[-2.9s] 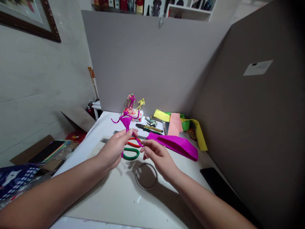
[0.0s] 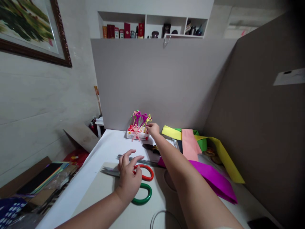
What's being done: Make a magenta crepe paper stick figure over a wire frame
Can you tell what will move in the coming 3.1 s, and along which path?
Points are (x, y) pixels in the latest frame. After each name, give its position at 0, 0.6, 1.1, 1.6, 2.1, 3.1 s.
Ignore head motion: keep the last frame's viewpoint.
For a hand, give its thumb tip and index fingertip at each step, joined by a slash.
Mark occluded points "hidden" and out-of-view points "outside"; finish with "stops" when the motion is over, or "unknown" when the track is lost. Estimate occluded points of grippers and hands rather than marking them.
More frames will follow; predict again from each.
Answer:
magenta crepe paper stick figure: hidden (149, 115) (135, 132) (137, 130) (150, 118) (144, 117)
left hand: (135, 167)/(144, 159) (131, 152)/(132, 142) (128, 146)/(130, 155) (126, 146)/(129, 150) (128, 159)/(135, 157) (128, 160)/(136, 159)

